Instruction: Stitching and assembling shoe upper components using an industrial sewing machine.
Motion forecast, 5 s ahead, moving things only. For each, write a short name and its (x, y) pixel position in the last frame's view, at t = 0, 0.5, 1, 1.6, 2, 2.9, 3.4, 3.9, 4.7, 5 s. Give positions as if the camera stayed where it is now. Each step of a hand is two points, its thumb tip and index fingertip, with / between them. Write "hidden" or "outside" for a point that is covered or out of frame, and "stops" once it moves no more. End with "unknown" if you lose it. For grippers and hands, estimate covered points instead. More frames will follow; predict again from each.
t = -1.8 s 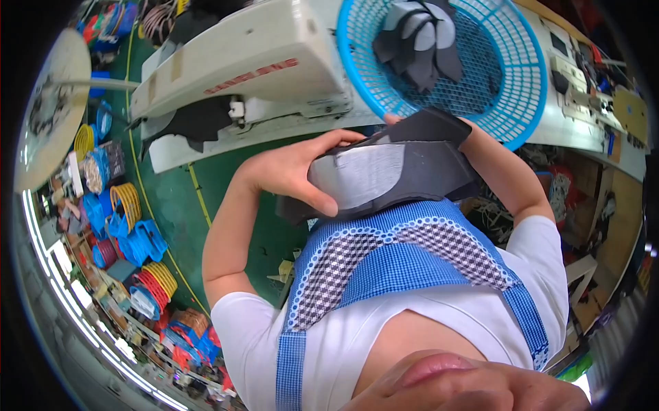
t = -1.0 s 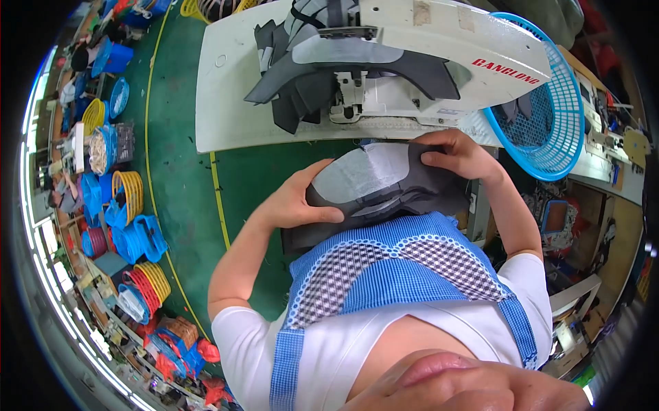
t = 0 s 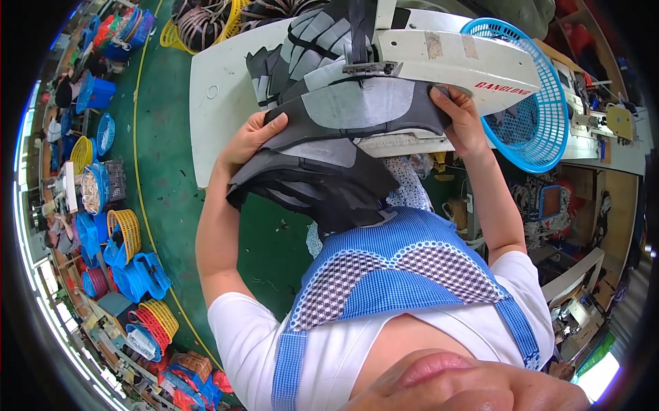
stack of black and grey shoe upper pieces: (314, 180) (324, 192) (311, 181) (320, 194) (320, 209) (346, 194) (356, 199) (321, 199) (326, 182) (349, 199)
black and grey shoe upper piece: (358, 105) (357, 90) hidden hidden hidden hidden hidden hidden hidden hidden
black and grey shoe upper piece: hidden hidden (356, 105) (358, 91) (358, 91) hidden hidden hidden hidden hidden
black and grey shoe upper piece: hidden hidden hidden hidden (367, 143) (361, 89) (361, 89) (361, 89) hidden hidden
black and grey shoe upper piece: hidden hidden hidden hidden hidden hidden hidden (370, 139) (359, 92) (359, 92)
left hand: (286, 113)/(298, 121) (286, 196)/(304, 153) (277, 125)/(289, 113) (291, 187)/(310, 149) (287, 165)/(297, 128) (320, 197)/(334, 153) (331, 222)/(348, 164) (309, 173)/(314, 157) (281, 177)/(304, 133) (317, 207)/(340, 161)
right hand: (436, 93)/(426, 86) (411, 184)/(397, 153) (437, 100)/(428, 91) (408, 189)/(384, 159) (451, 152)/(450, 131) (404, 192)/(383, 163) (425, 170)/(424, 153) (456, 130)/(456, 121) (435, 146)/(405, 132) (429, 179)/(436, 161)

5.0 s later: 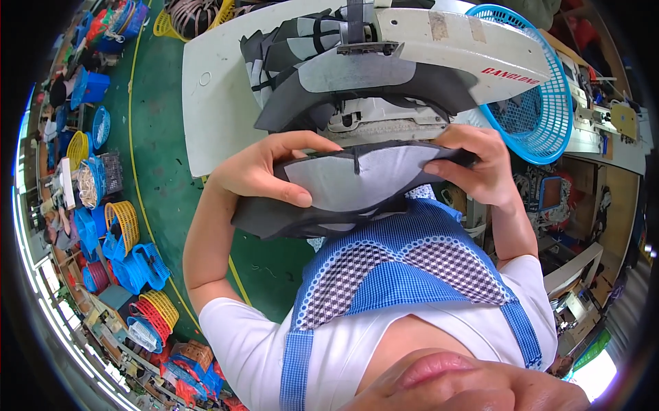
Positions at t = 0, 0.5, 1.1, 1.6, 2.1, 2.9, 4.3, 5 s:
stack of black and grey shoe upper pieces: (345, 190) (313, 163) (323, 172) (309, 163) (309, 173) (305, 154) (319, 154) hidden
black and grey shoe upper piece: hidden (357, 92) (354, 71) hidden hidden hidden hidden hidden
black and grey shoe upper piece: hidden hidden hidden (353, 94) (352, 72) hidden hidden hidden
left hand: (311, 199)/(335, 149) (273, 90)/(279, 94) (266, 172)/(291, 124) (280, 108)/(288, 98) (271, 164)/(288, 116) (285, 100)/(297, 95) (270, 110)/(284, 118) (307, 77)/(300, 69)
right hand: (431, 169)/(439, 150) (430, 89)/(426, 83) (413, 164)/(392, 142) (436, 90)/(431, 84) (429, 138)/(395, 125) (439, 70)/(432, 63) (450, 76)/(424, 73) (436, 81)/(425, 75)

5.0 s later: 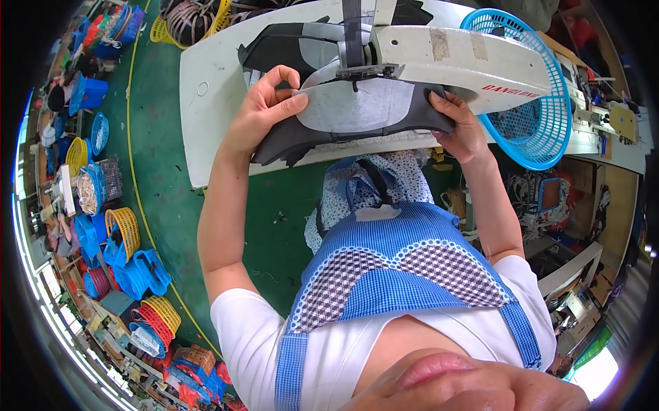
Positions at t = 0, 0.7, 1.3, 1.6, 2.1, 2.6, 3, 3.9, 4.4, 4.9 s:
stack of black and grey shoe upper pieces: hidden (503, 35) (503, 35) (504, 72) (511, 61) (497, 70) (531, 73) (581, 132) (432, 226) (345, 282)
chain of taped shoe upper pieces: (293, 49) (297, 61) (282, 60) stops
left hand: (305, 96)/(298, 86) (306, 39)/(292, 30) (280, 60)/(283, 33) (191, 117)/(189, 113) (506, 125)/(503, 115) (482, 57)/(464, 57) (516, 69)/(504, 65) (548, 164)/(547, 111) (423, 219)/(415, 179) (341, 268)/(349, 220)
right hand: (435, 95)/(423, 88) (387, 50)/(371, 43) (426, 160)/(418, 161) (507, 84)/(510, 81) (499, 64)/(499, 63) (494, 70)/(486, 74) (522, 79)/(517, 71) (563, 145)/(553, 128) (520, 198)/(510, 187) (413, 260)/(393, 211)

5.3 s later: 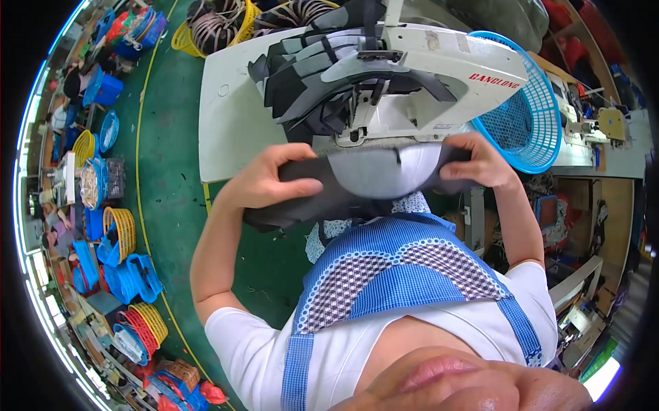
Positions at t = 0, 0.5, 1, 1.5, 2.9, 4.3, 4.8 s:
stack of black and grey shoe upper pieces: (324, 206) (328, 159) (340, 163) (316, 159) (327, 153) (343, 181) (333, 150)
black and grey shoe upper piece: (383, 173) (369, 92) (369, 77) hidden hidden hidden hidden
left hand: (319, 184)/(315, 168) (298, 97)/(309, 101) (310, 149)/(321, 125) (289, 97)/(300, 102) (278, 103)/(299, 103) (326, 174)/(335, 151) (316, 102)/(313, 106)
right hand: (447, 171)/(439, 152) (439, 87)/(428, 80) (414, 162)/(393, 139) (436, 91)/(428, 85) (434, 93)/(415, 97) (396, 182)/(376, 165) (443, 96)/(439, 96)

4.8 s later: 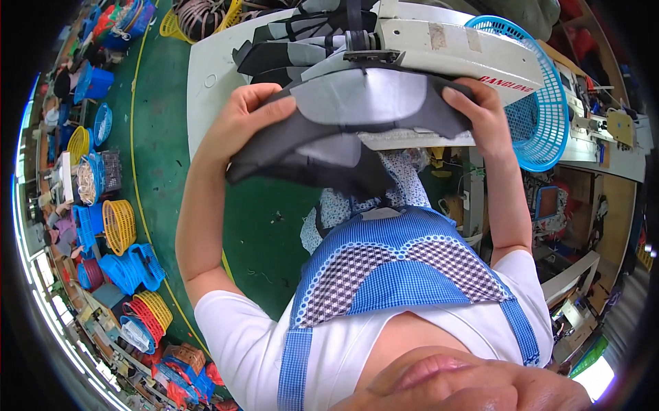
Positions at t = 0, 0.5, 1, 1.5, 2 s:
stack of black and grey shoe upper pieces: (319, 162) (317, 150) (312, 172) (316, 149) (314, 162)
black and grey shoe upper piece: (358, 100) (357, 78) hidden hidden hidden
black and grey shoe upper piece: hidden hidden (371, 108) (358, 79) (349, 68)
left hand: (298, 110)/(296, 113) (276, 132)/(288, 102) (288, 131)/(291, 118) (267, 122)/(280, 103) (291, 121)/(289, 114)
right hand: (446, 98)/(442, 96) (450, 104)/(412, 99) (454, 111)/(449, 104) (454, 90)/(425, 92) (454, 106)/(450, 104)

